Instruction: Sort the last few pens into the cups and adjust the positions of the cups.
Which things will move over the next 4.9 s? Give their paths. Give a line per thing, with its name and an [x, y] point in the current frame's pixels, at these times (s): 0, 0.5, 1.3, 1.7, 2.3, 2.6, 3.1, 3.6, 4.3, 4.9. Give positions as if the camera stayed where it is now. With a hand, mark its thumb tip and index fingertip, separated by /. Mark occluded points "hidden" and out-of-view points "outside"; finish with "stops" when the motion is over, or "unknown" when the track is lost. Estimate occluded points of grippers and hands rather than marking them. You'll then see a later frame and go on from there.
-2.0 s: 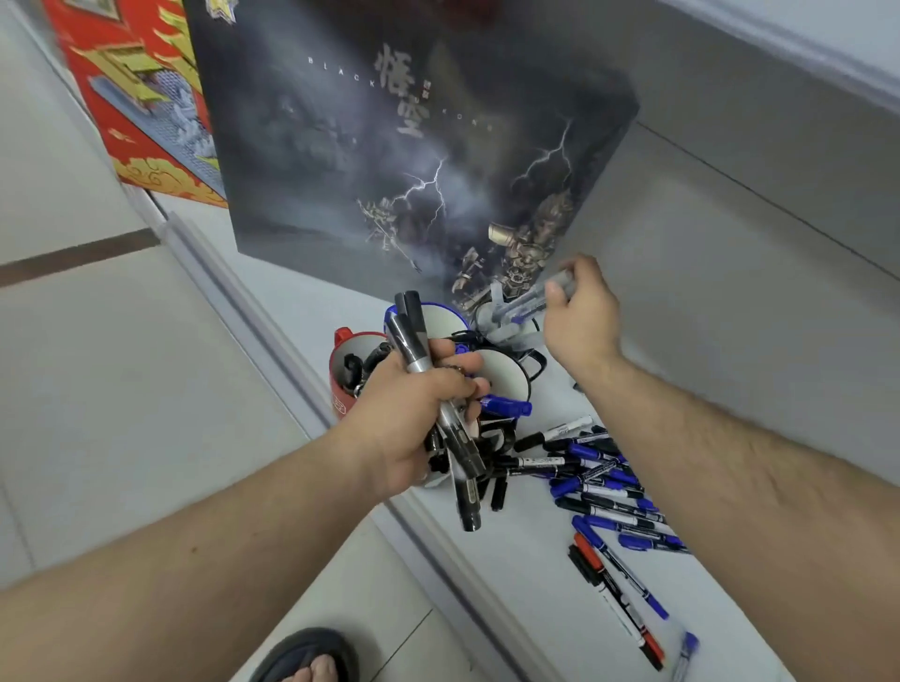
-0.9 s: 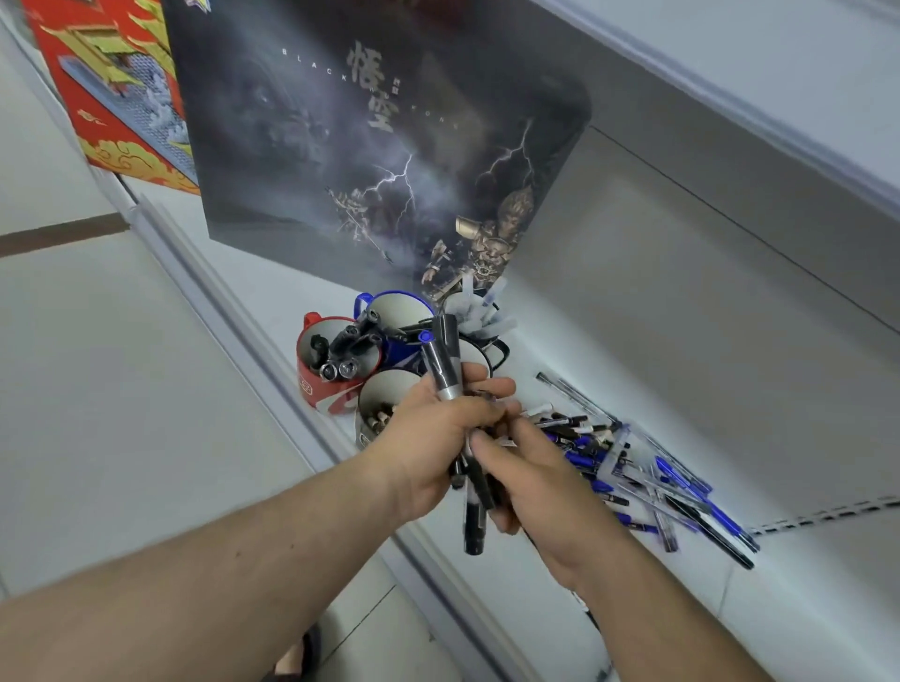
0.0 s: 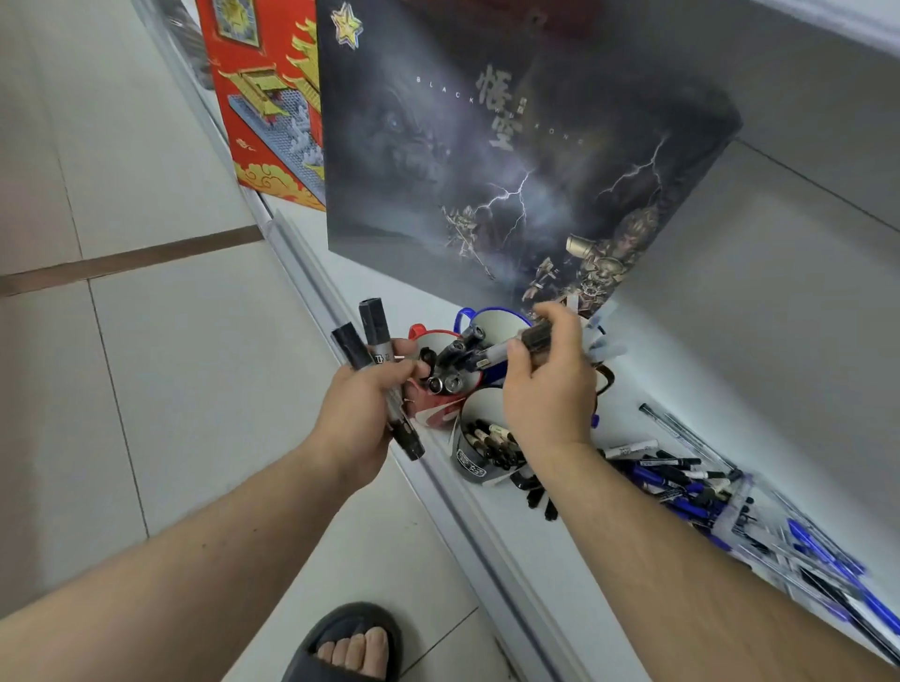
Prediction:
thick silver markers with black caps: [384, 380] [407, 388] [463, 298] [450, 330] [428, 347] [435, 352] [446, 359] stops
thick silver and black marker: [506, 349] [463, 365] hidden hidden hidden hidden hidden hidden hidden hidden
thin red-capped marker: [672, 620] [672, 620] [672, 620] [672, 620] [672, 620] [672, 620] [695, 647] [656, 596] [610, 563] [653, 635]
bunch of white markers with black caps: hidden hidden hidden hidden hidden hidden [599, 488] [599, 488] [587, 475] [629, 561]
left hand: [412, 370]/[419, 348] [437, 381]/[450, 364] [407, 368]/[371, 327] [451, 386]/[422, 323] [449, 408]/[436, 347] [532, 402]/[510, 307] [645, 623]/[660, 561] [585, 575]/[586, 527] [568, 552]/[579, 513] [579, 559]/[597, 537]
right hand: [516, 341]/[530, 307] [474, 324]/[467, 340] [475, 277]/[483, 271] [447, 316]/[459, 311] [397, 347]/[426, 311] [519, 370]/[528, 337] outside [632, 597]/[729, 623] [530, 471]/[555, 429] [592, 552]/[611, 496]

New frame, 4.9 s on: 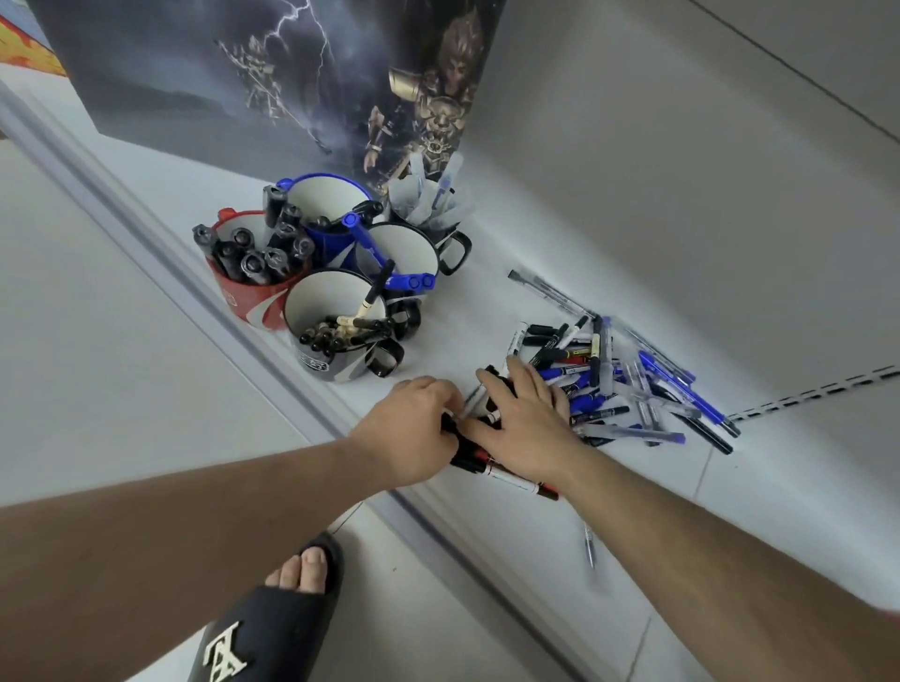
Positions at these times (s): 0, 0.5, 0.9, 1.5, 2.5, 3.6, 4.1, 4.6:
thin red-capped marker: [513, 474] [514, 468] hidden hidden [540, 397] outside outside outside
thin blue-capped marker: hidden hidden hidden hidden [537, 366] outside outside outside
bunch of white markers with black caps: [481, 415] [484, 439] [479, 424] [518, 413] [551, 419] outside hidden hidden
left hand: [443, 426]/[462, 402] [469, 452]/[469, 392] [459, 424]/[464, 375] [461, 427]/[473, 380] [518, 427]/[555, 419] outside/[899, 667] outside outside
right hand: [459, 417]/[479, 363] [529, 482]/[471, 381] [502, 435]/[479, 399] [520, 428]/[522, 423] [501, 379]/[496, 384] outside outside outside

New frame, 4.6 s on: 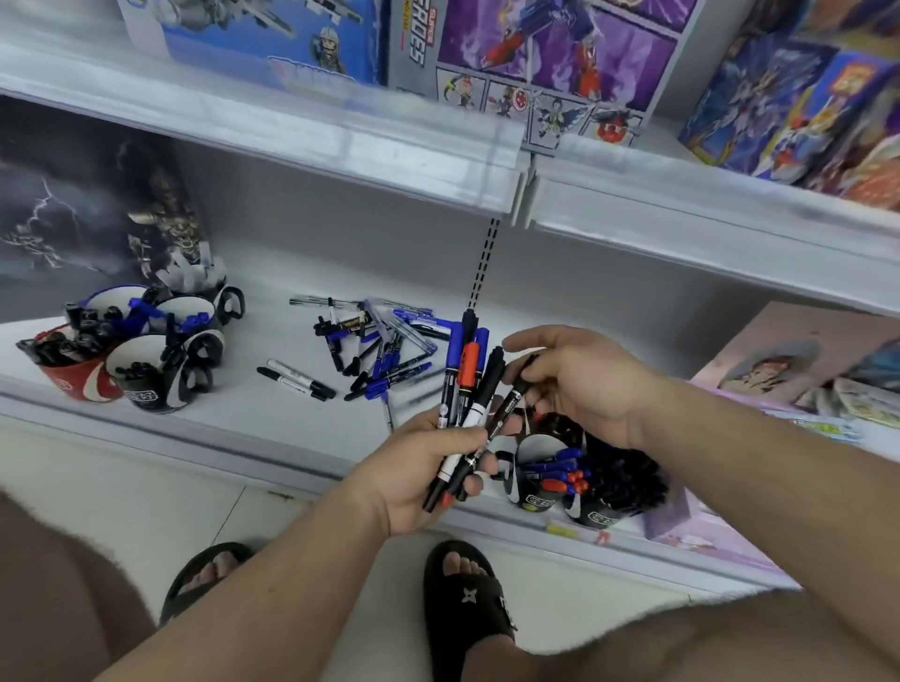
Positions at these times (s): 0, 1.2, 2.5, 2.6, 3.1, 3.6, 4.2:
thin red-capped marker: [460, 408] [505, 414] [476, 422] [476, 420] [467, 423] [469, 413] [506, 412]
thin blue-capped marker: [449, 387] [483, 407] [455, 415] [454, 415] [445, 418] [444, 410] [481, 402]
thin blue-capped marker: [475, 368] [532, 369] [587, 404] [582, 408] [556, 456] hidden hidden
bunch of white markers with black caps: [467, 429] [510, 441] [473, 428] [473, 428] [466, 433] [467, 425] [501, 415]
thin black marker: [503, 411] [657, 463] hidden hidden hidden hidden hidden
left hand: [490, 439]/[509, 419] [520, 443]/[545, 444] [483, 431]/[489, 434] [483, 432]/[490, 435] [474, 434]/[482, 438] [482, 428]/[487, 430] [517, 428]/[521, 434]
right hand: [526, 378]/[500, 353] [527, 350]/[531, 362] [608, 394]/[604, 390] [604, 407]/[603, 399] [554, 434]/[555, 433] [529, 413]/[533, 384] [501, 377]/[514, 368]

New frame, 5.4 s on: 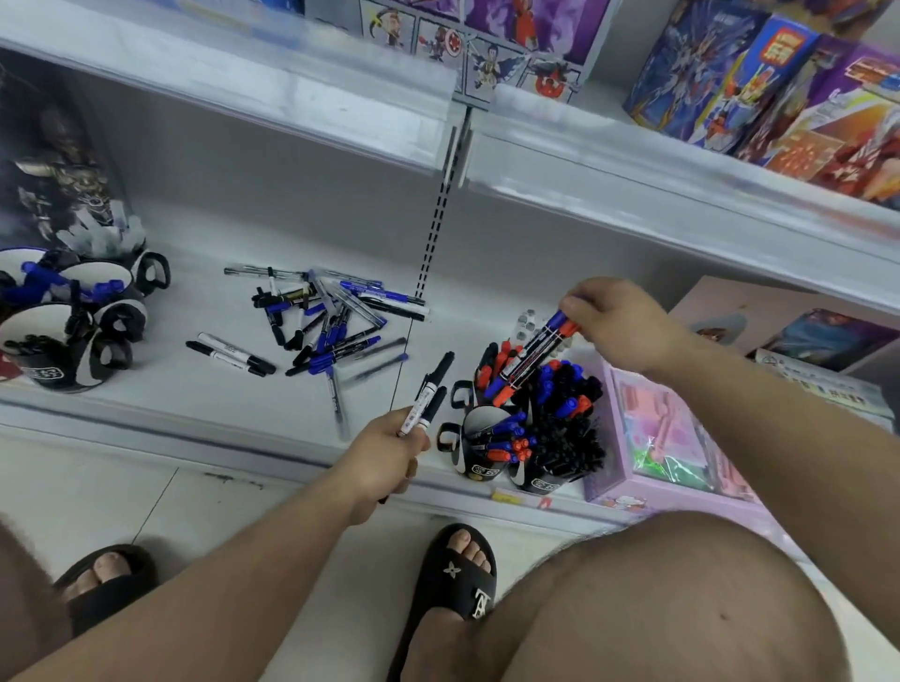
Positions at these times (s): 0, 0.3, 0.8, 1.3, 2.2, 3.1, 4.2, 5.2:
thin red-capped marker: [534, 361] [589, 405] [602, 409] [537, 396] hidden hidden hidden hidden
thin blue-capped marker: [526, 354] [583, 397] [595, 402] [532, 395] hidden hidden hidden hidden
bunch of white markers with black caps: [420, 413] [457, 407] [466, 403] [443, 400] [414, 397] [475, 378] [616, 426] [545, 434]
left hand: [418, 427]/[429, 438] [456, 422]/[468, 426] [465, 415]/[477, 419] [444, 411]/[455, 418] [419, 406]/[431, 409] [471, 414]/[494, 407] [499, 447]/[503, 420] [460, 437]/[473, 425]
right hand: [563, 298]/[559, 317] [630, 369]/[621, 376] [652, 383]/[638, 389] [565, 374]/[559, 375] [490, 416]/[482, 391] [493, 330]/[488, 313] [637, 416]/[637, 417] [521, 445]/[536, 392]

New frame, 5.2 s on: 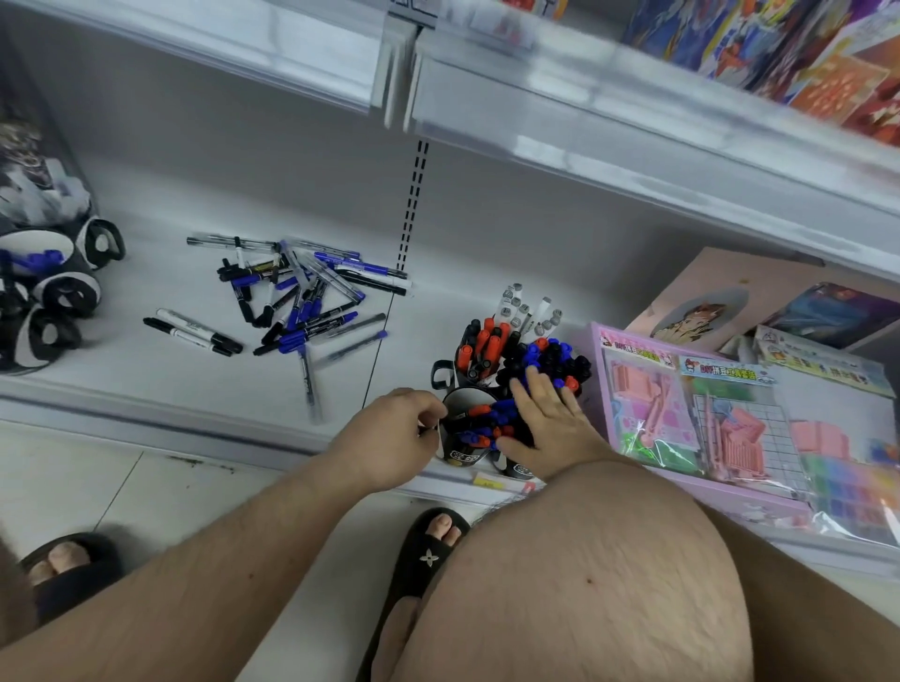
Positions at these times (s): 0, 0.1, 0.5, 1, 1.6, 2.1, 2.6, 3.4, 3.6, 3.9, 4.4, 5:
bunch of white markers with black caps: [526, 419] [531, 424] [540, 435] hidden hidden hidden hidden hidden hidden hidden hidden hidden
white marker with black cap: [200, 330] [200, 330] [200, 330] [200, 330] [200, 330] [193, 344] [185, 344] [264, 385] [266, 415] [253, 416] [259, 407] [274, 430]
bunch of blue and black markers: hidden hidden [311, 333] [311, 333] [311, 333] [311, 333] [306, 339] [272, 338] [246, 347] [226, 344] [241, 362] [273, 359]
pair of clear gel pens: hidden hidden [348, 338] [348, 338] [348, 338] [332, 340] [371, 349] [331, 401] [322, 428] [341, 418] [380, 399] [339, 365]
clear gel pen with blue end: hidden hidden hidden hidden hidden hidden hidden hidden hidden hidden [290, 343] [302, 372]
left hand: [431, 424]/[446, 411] [429, 423]/[444, 410] [419, 410]/[433, 395] [310, 389]/[322, 372] [223, 353]/[236, 339] [185, 353]/[205, 328] [166, 352]/[168, 335] [244, 310]/[288, 341] [287, 330]/[317, 350] [259, 302]/[327, 331] [281, 305]/[315, 324] [336, 373]/[350, 354]
right hand: [501, 430]/[519, 373] [512, 425]/[541, 380] [509, 391]/[517, 346] [353, 392]/[366, 360] [303, 396]/[306, 368] [362, 356]/[327, 302] [341, 355]/[329, 338] [283, 392]/[269, 386] [270, 411]/[236, 407] [260, 401]/[240, 408] [296, 386]/[284, 391] [293, 314]/[301, 337]

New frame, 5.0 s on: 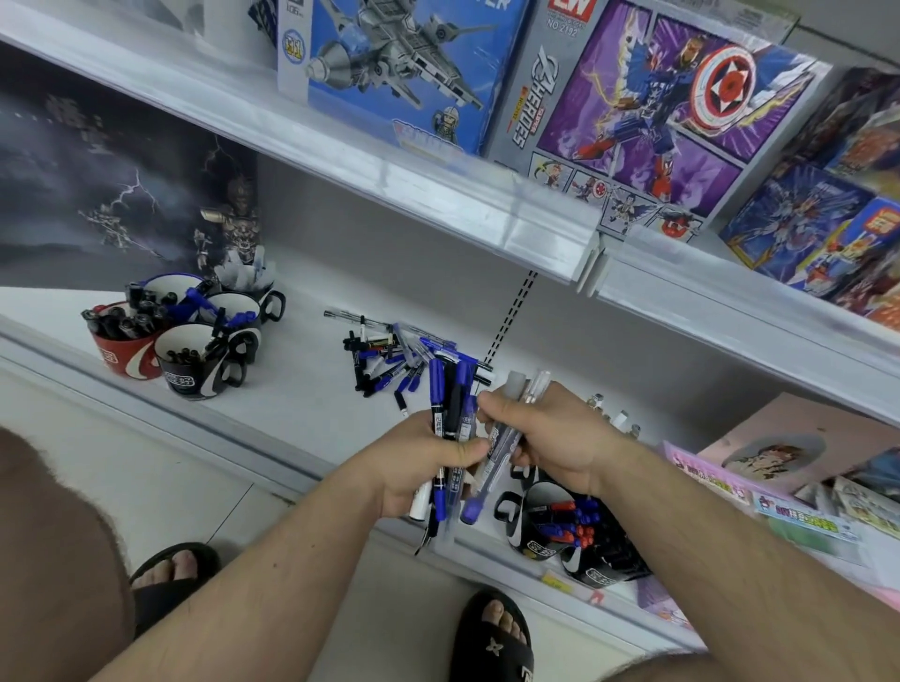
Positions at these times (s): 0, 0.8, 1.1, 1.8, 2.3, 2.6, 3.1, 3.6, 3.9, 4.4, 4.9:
white marker with black cap: [426, 485] [387, 436] [311, 401] [220, 338] [175, 306] [174, 327] [164, 349] [160, 357] [186, 356] [219, 341] [217, 367]
bunch of blue and black markers: [446, 429] [396, 384] [332, 341] [194, 252] [162, 259] [152, 280] [142, 305] [138, 312] [175, 306] [194, 297] [206, 321]
pair of clear gel pens: [503, 443] [448, 394] [384, 383] [342, 308] [285, 245] [257, 243] [245, 272] [232, 259] stops
clear gel pen with blue end: [461, 443] [417, 413] [345, 376] [234, 308] [180, 276] [180, 299] [169, 318] [164, 323] [195, 324] [230, 307] [288, 309]
left hand: [488, 449]/[499, 435] [446, 398]/[452, 374] [379, 371]/[389, 348] [238, 261]/[225, 259] [189, 242]/[185, 253] [177, 262]/[180, 269] [172, 284]/[169, 287] [169, 290]/[165, 295] [217, 291]/[208, 299] [215, 269]/[223, 274] [233, 307]/[230, 301]
right hand: [474, 399]/[478, 417] [432, 316]/[438, 305] [385, 285]/[393, 271] [354, 254]/[364, 247] [296, 216]/[299, 220] [263, 217]/[266, 218] [256, 266]/[253, 280] [213, 273]/[228, 262] [193, 248]/[199, 261] [255, 349]/[254, 349] [333, 308]/[320, 300]

